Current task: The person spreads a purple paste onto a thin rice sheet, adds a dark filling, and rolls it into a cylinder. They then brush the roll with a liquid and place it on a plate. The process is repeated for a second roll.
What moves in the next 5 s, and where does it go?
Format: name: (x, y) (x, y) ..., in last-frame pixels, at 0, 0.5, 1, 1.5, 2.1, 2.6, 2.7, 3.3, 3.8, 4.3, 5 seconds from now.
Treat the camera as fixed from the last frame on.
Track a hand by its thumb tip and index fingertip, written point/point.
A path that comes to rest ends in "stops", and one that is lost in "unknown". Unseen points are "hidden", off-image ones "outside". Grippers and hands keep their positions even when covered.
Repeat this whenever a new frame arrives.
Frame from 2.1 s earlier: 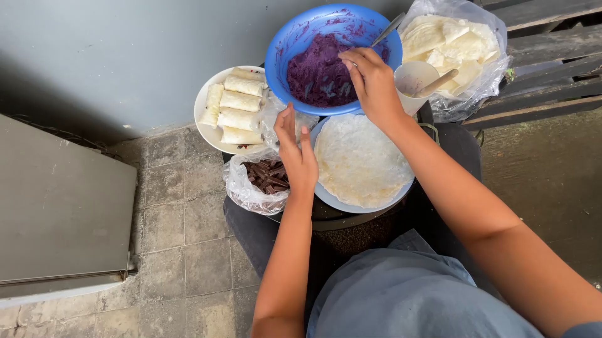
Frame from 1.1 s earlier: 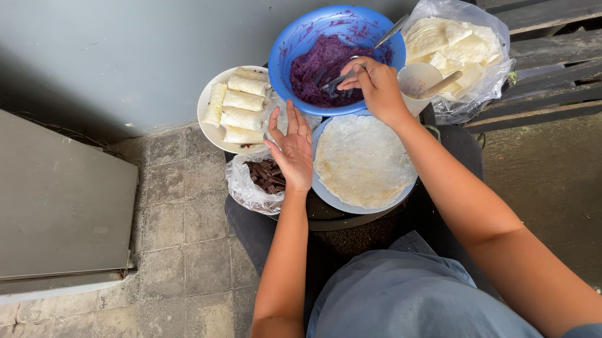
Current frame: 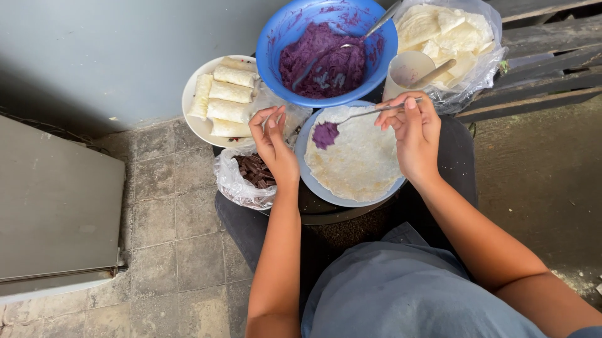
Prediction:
metal spoon: (362, 115) (390, 131) (384, 143) (383, 147) (382, 146) (394, 141) (408, 132) (402, 142) (393, 136) (411, 136) (381, 139)
dollop of purple paste: (325, 134) (353, 142) (349, 151) (351, 161) (350, 159) stops
left hand: (268, 122)/(273, 114) (326, 136)/(327, 122) (313, 135)/(322, 118) (317, 133)/(323, 117) (318, 136)/(325, 120) stops
right hand: (413, 98)/(393, 105) (434, 118)/(426, 114) (430, 115)/(420, 120) (411, 122)/(402, 124) (408, 117)/(404, 122) (439, 120)/(426, 130) (456, 113)/(437, 123) (438, 109)/(424, 121) (433, 115)/(418, 122) (456, 107)/(441, 121) (413, 117)/(402, 130)

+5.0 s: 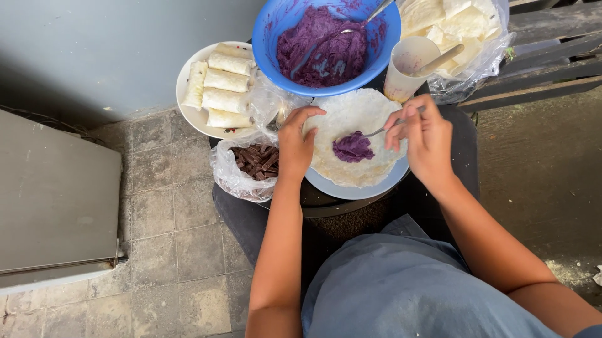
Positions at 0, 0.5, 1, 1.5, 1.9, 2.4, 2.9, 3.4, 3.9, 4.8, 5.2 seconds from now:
metal spoon: (382, 130) (382, 129) (382, 139) (407, 127) (419, 131) (393, 124) (392, 140) (397, 134) (407, 124) (359, 76) (351, 73)
left hand: (315, 126)/(323, 112) (314, 126)/(323, 113) (314, 127)/(323, 113) (315, 127)/(324, 113) (313, 132)/(324, 115) (315, 127)/(325, 114) (316, 128)/(324, 114) (315, 127)/(324, 113) (321, 127)/(327, 116) (319, 124)/(323, 116) (341, 171)/(331, 137)
right hand: (415, 106)/(404, 120) (416, 106)/(404, 118) (416, 113)/(404, 124) (458, 104)/(440, 113) (465, 97)/(453, 111) (436, 109)/(421, 117) (433, 114)/(420, 125) (440, 109)/(427, 121) (457, 107)/(438, 117) (369, 71)/(356, 68) (379, 160)/(377, 149)

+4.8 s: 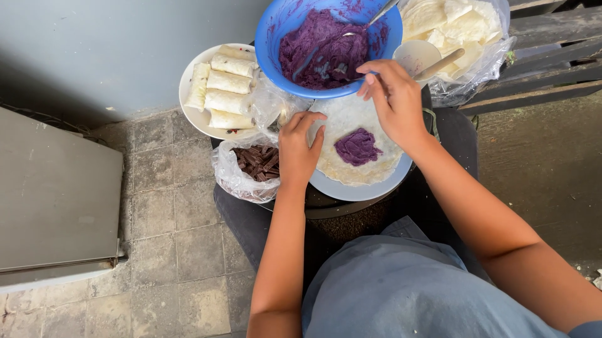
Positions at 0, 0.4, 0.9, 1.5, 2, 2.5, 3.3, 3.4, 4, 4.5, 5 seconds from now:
dark chocolate sticks: hidden hidden hidden hidden hidden (263, 154) (320, 115) (321, 120) (350, 147) (353, 152) (354, 155)
left hand: (321, 126)/(325, 119) (343, 173)/(333, 140) (325, 161)/(328, 127) (248, 153)/(251, 134) (244, 162)/(242, 144) (251, 158)/(249, 144) (310, 123)/(297, 100) (313, 126)/(303, 105) (344, 151)/(345, 142) (344, 153)/(350, 149) (346, 158)/(349, 158)
right hand: (371, 75)/(358, 72) (380, 163)/(379, 152) (364, 181)/(361, 184) (294, 151)/(284, 148) (277, 164)/(267, 146) (275, 161)/(265, 149) (321, 119)/(316, 106) (329, 123)/(324, 111) (362, 142)/(356, 139) (362, 150)/(356, 147) (363, 152)/(363, 156)

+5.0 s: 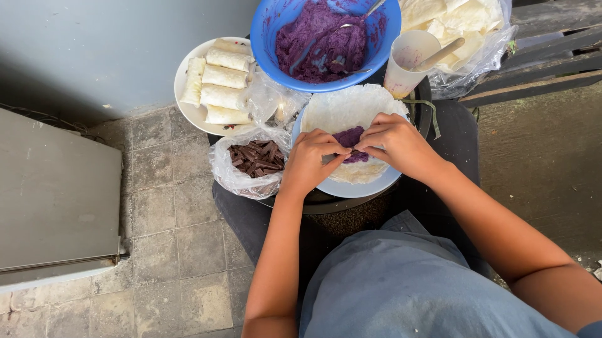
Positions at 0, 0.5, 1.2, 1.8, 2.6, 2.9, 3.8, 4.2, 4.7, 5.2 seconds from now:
thin round rice sheet: (354, 134) (354, 134) (355, 133) (353, 130) (351, 122) (351, 120) (346, 123) (346, 123) (350, 122) (350, 119)
left hand: (344, 154)/(348, 154) (347, 153)/(352, 147) (353, 159)/(350, 138) (347, 168)/(353, 166) (330, 126)/(326, 118) (340, 148)/(339, 129) (330, 134)/(333, 128) (330, 135)/(332, 129) (294, 122)/(305, 122) (315, 133)/(306, 135)
right hand: (361, 148)/(362, 152) (362, 147)/(360, 150) (371, 170)/(367, 171) (370, 162)/(360, 151) (349, 147)/(339, 137) (351, 145)/(338, 133) (354, 124)/(344, 112) (377, 124)/(361, 118) (325, 159)/(322, 139) (326, 136)/(325, 125)

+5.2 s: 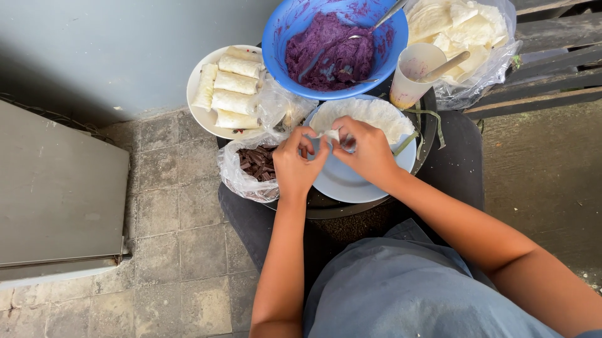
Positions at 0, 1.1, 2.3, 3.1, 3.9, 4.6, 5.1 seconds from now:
thin round rice sheet: (357, 126) (360, 126) (367, 127) (358, 129) (348, 134) stops
left hand: (323, 138)/(315, 140) (331, 144)/(280, 120) (352, 158)/(356, 117) (353, 157)/(341, 116) (354, 162)/(347, 121) (354, 163)/(348, 131) (351, 153)/(343, 130)
right hand: (334, 142)/(333, 131) (355, 153)/(341, 141) (381, 165)/(375, 163) (371, 136)/(374, 131) (364, 156)/(356, 147) (362, 160)/(355, 142) (362, 152)/(355, 139)

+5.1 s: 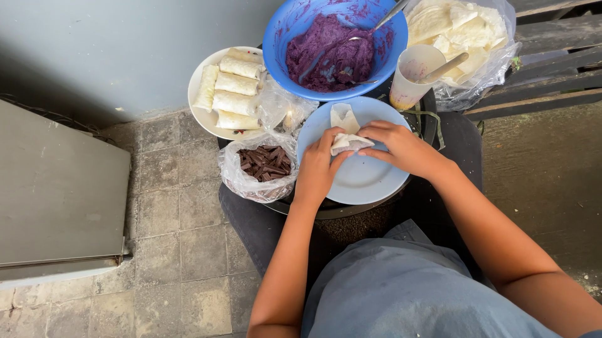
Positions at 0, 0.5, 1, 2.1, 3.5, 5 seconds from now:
wooden-handled pastry brush: (443, 69) (443, 69) (443, 69) (440, 68) (448, 46) (403, 119)
left hand: (351, 153)/(343, 131) (345, 131)/(334, 125) (324, 130)/(327, 118) (343, 152)/(351, 140) (343, 154)/(351, 141) (337, 153)/(349, 144)
right hand: (362, 153)/(355, 140) (357, 128)/(350, 121) (353, 149)/(353, 133) (434, 68)/(431, 70) (439, 54)/(423, 72) (395, 116)/(401, 118)

